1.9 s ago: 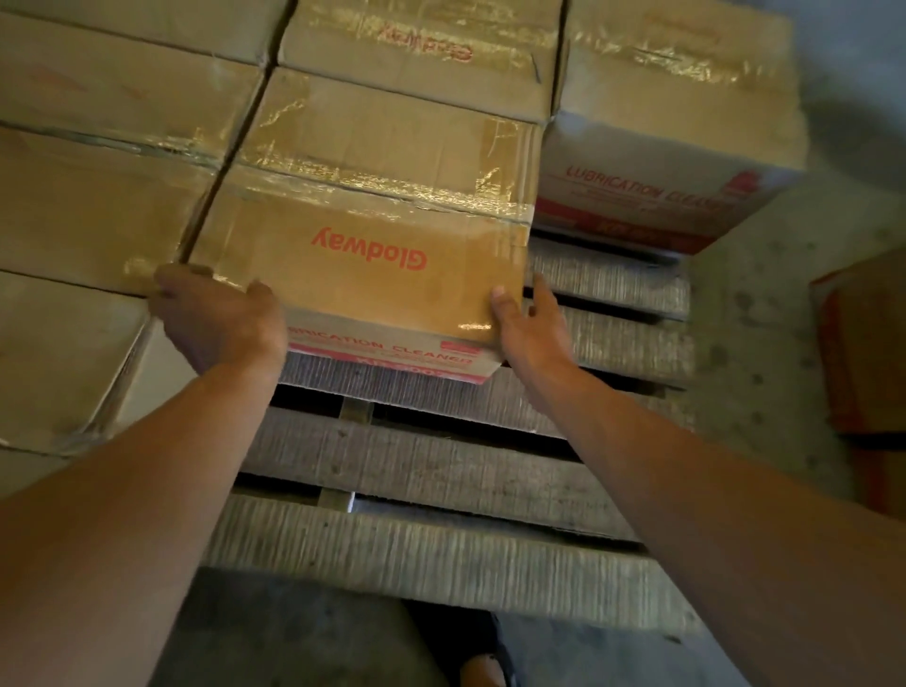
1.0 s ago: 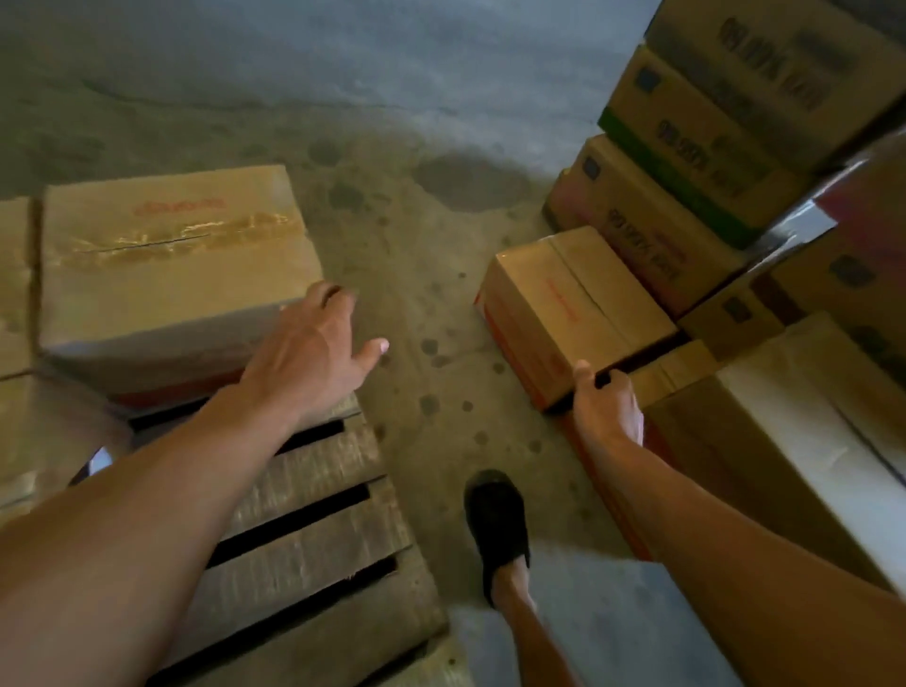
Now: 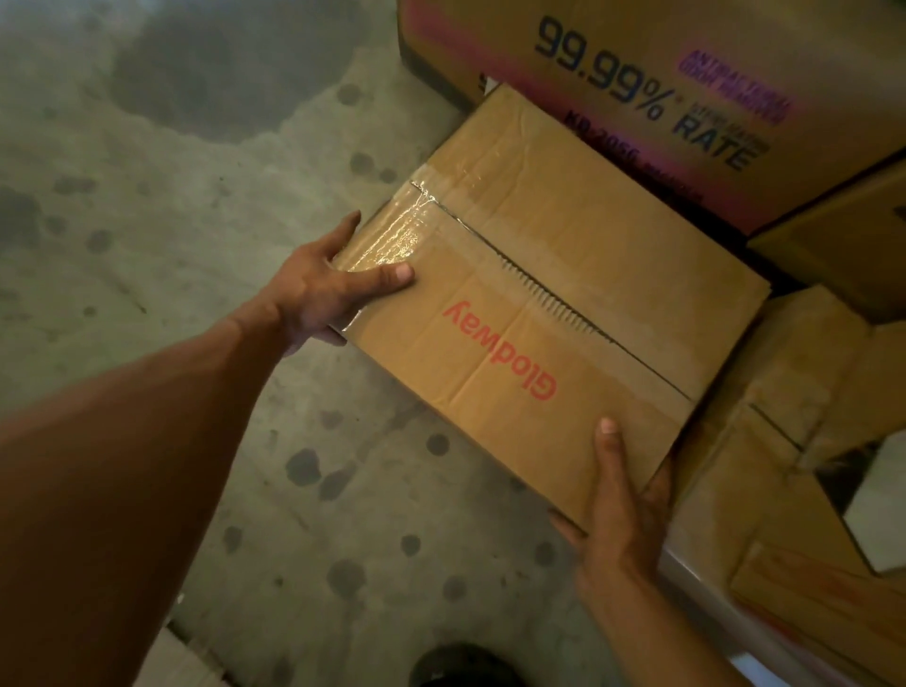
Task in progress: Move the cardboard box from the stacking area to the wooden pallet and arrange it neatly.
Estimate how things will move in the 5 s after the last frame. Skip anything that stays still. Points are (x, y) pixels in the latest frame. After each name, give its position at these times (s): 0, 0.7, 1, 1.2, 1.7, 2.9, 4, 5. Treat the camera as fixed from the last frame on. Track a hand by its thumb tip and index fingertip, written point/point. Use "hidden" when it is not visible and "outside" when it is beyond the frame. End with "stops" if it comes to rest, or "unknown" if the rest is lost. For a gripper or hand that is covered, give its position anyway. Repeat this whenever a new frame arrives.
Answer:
cardboard box with red Glodway logo: (552, 305) (372, 325) (360, 512) outside outside outside outside outside
creased cardboard box with red Glodway logo: (835, 545) (835, 545) (835, 545) (835, 545) (835, 545) (835, 545) (835, 545) outside
left hand: (417, 266)/(366, 223) outside/(150, 632) unknown
right hand: (609, 419)/(659, 421) (645, 533)/(652, 500) outside unknown

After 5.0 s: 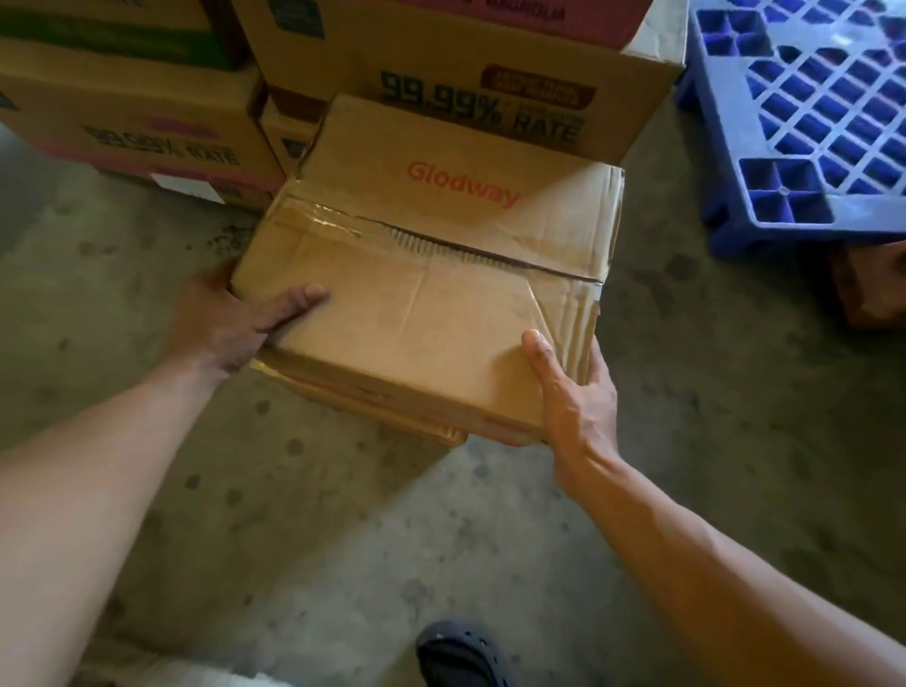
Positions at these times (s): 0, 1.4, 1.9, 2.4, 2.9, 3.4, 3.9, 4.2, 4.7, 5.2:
creased cardboard box with red Glodway logo: (439, 262) outside outside outside outside outside stops
torn cardboard box with red Glodway logo: (368, 411) (368, 411) (368, 411) (368, 411) (368, 411) (368, 411) (368, 411) (368, 411) (389, 313) (383, 316)
left hand: (327, 288)/(286, 267) outside unknown
right hand: (527, 328)/(572, 318) outside outside outside outside outside outside (387, 430)/(431, 380) (439, 368)/(494, 357) (447, 371)/(488, 363)

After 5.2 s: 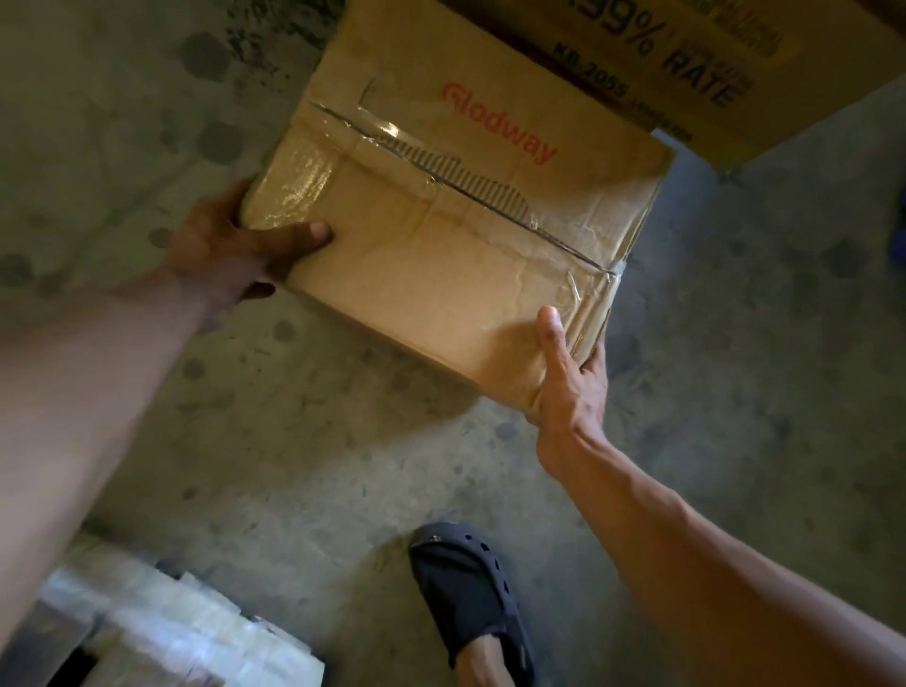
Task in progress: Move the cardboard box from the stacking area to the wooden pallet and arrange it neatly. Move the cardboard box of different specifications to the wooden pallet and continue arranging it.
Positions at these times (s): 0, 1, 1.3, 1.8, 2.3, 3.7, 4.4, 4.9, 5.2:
torn cardboard box with red Glodway logo: (456, 191) outside outside outside outside hidden hidden hidden hidden
left hand: (337, 225)/(289, 177) outside outside outside outside unknown
right hand: (544, 310)/(587, 312) outside outside outside outside unknown

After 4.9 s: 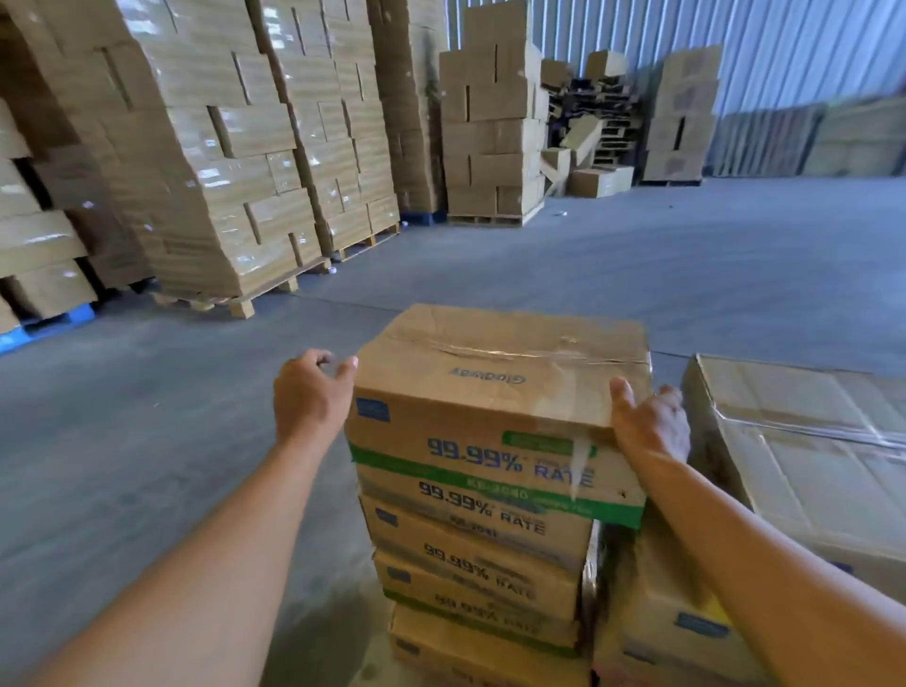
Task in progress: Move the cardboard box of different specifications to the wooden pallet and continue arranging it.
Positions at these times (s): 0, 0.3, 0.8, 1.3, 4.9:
wide cardboard box with green stripe: (498, 404) (497, 400) (482, 382) (288, 374) hidden
left hand: (352, 356)/(330, 363) (384, 364)/(341, 362) (344, 356)/(336, 374) outside unknown
right hand: (622, 376)/(654, 398) (606, 390)/(625, 413) (610, 367)/(621, 385) (479, 315)/(495, 329) unknown

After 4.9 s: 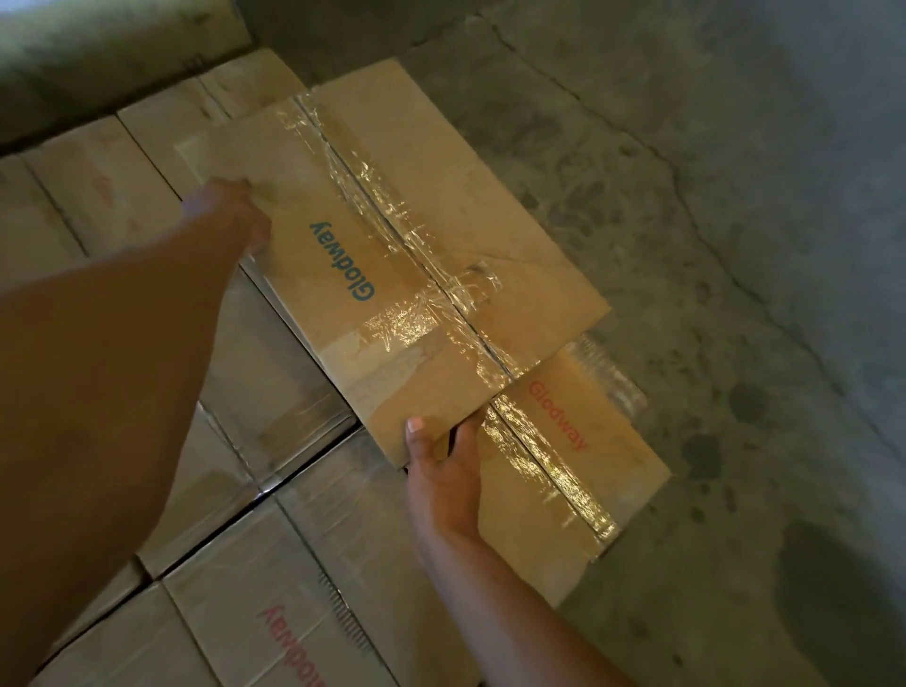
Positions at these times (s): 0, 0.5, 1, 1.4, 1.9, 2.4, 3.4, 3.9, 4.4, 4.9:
wide cardboard box with blue stripe: hidden hidden hidden hidden hidden hidden hidden outside outside (673, 595)

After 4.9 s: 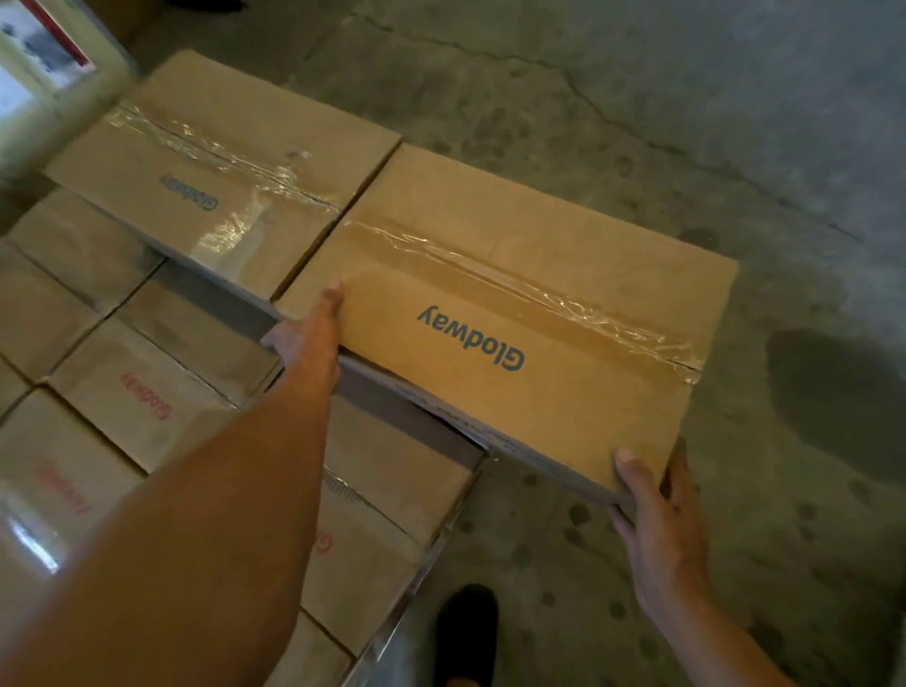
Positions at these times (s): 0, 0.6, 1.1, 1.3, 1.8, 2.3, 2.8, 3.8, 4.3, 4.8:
wide cardboard box with blue stripe: (510, 312) (465, 287) (496, 306) (496, 306) (496, 306) (496, 306) (496, 306) (496, 306) (496, 306) hidden
left hand: (342, 273)/(301, 320) (303, 271)/(272, 286) (321, 218)/(265, 197) (542, 134)/(494, 100) unknown
right hand: (627, 447)/(667, 424) (562, 438)/(616, 413) (766, 426)/(826, 415) outside unknown

